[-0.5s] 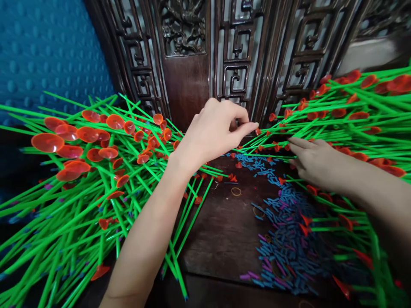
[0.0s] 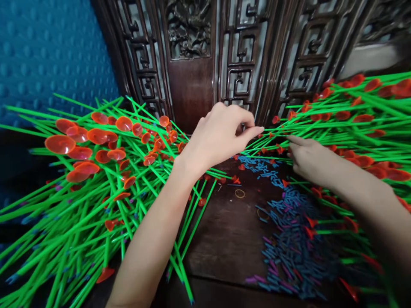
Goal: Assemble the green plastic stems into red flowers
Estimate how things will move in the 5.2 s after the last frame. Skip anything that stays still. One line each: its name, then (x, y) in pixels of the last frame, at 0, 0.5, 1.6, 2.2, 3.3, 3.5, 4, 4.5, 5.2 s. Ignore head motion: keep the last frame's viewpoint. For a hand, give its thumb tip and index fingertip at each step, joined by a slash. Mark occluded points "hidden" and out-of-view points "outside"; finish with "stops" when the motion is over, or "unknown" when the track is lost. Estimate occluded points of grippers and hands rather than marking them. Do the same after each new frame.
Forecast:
green stem with red flower cup: hidden (337, 106) (259, 116) (277, 101) (243, 95) (259, 88) (241, 172) (247, 184) (249, 183)
small blue plastic connector: hidden hidden hidden hidden (321, 166) (271, 179) hidden hidden hidden
left hand: (262, 131)/(251, 139) (283, 120)/(290, 106) (264, 121)/(273, 116) (266, 105)/(286, 96) (249, 121)/(277, 129) (259, 109)/(299, 91) (267, 121)/(288, 94) (259, 150)/(289, 137) (267, 157)/(300, 147)
right hand: (294, 158)/(289, 157) (351, 128)/(292, 119) (270, 217)/(256, 222) unknown

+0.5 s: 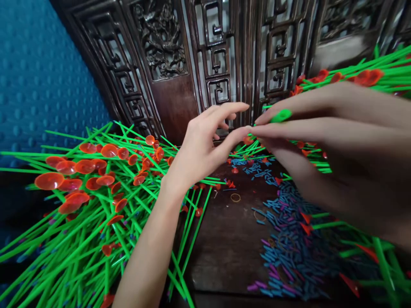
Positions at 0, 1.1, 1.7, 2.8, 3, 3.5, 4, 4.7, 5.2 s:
green stem with red flower cup: (275, 119) (224, 129) (233, 116) (198, 118) (215, 108) (222, 180) (230, 191) (232, 189) (159, 80)
small blue plastic connector: hidden hidden (325, 84) (271, 173) (246, 185) hidden hidden hidden hidden
left hand: (246, 129)/(252, 115) (228, 134)/(237, 127) (223, 121)/(241, 111) (212, 137)/(236, 142) (216, 126)/(238, 112) (225, 136)/(238, 111) (229, 160)/(249, 146) (236, 166)/(260, 154) unknown
right hand: (288, 137)/(246, 132) (263, 218)/(251, 225) unknown

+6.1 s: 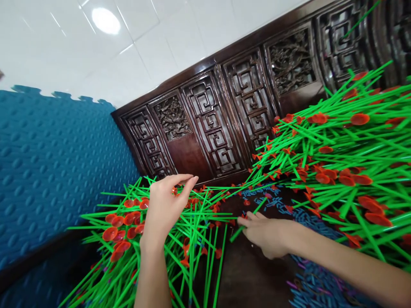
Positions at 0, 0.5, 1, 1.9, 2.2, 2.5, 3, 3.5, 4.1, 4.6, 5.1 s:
green stem with red flower cup: (248, 221) (229, 170) (198, 168) (198, 176) (208, 176) (211, 177) (207, 178) (208, 177) (178, 176) (211, 203) (216, 227)
small blue plastic connector: hidden hidden hidden (247, 179) (242, 172) (239, 173) (241, 169) (237, 171) hidden hidden hidden
left hand: (196, 180)/(195, 178) (219, 190)/(224, 170) (196, 175)/(199, 166) (203, 179)/(209, 172) (210, 182)/(216, 175) (210, 183)/(216, 177) (209, 183)/(215, 176) (207, 183)/(214, 175) (207, 185)/(217, 182) (199, 178)/(167, 155) (229, 193)/(233, 177)
right hand: (270, 252)/(244, 243) (240, 192)/(226, 176) (288, 238)/(280, 238) (254, 179)/(274, 189) (247, 171)/(267, 174) (246, 174)/(265, 175) (245, 171)/(242, 169) (243, 176)/(244, 174) (236, 201)/(236, 197) (250, 250)/(249, 248) (262, 264)/(261, 254)

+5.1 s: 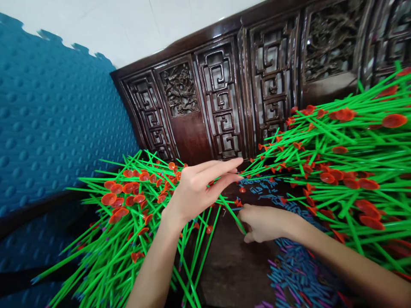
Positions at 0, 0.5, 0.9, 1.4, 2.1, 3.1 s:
green stem with red flower cup: (229, 209) (235, 206) (238, 207) (239, 208) (240, 208) hidden
left hand: (237, 177)/(245, 161) (238, 184)/(249, 171) (238, 186)/(253, 171) (243, 186)/(256, 174) (240, 186)/(255, 171) (165, 152)/(157, 150)
right hand: (249, 243)/(250, 235) (246, 245)/(246, 239) (239, 236)/(240, 233) (240, 235)/(243, 236) (242, 240)/(247, 235) (319, 196)/(318, 194)

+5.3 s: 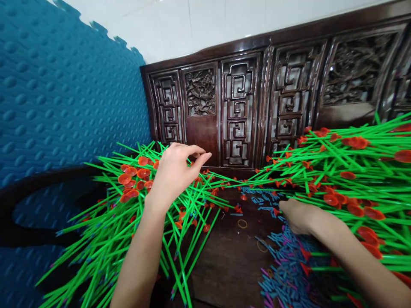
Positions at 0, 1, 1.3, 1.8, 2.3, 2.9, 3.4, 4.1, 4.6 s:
green stem with red flower cup: hidden (220, 175) (206, 140) (213, 146) (222, 152) (239, 171) (179, 230) (175, 237) (164, 255)
small blue plastic connector: hidden hidden hidden hidden hidden (282, 180) (263, 247) (240, 276) (228, 292)
left hand: (210, 156)/(207, 156) (226, 159)/(212, 138) (209, 150)/(214, 134) (213, 153)/(219, 146) (222, 157)/(229, 149) (262, 184)/(274, 173) (234, 244)/(250, 233) (207, 255)/(221, 252) (202, 284)/(215, 281)

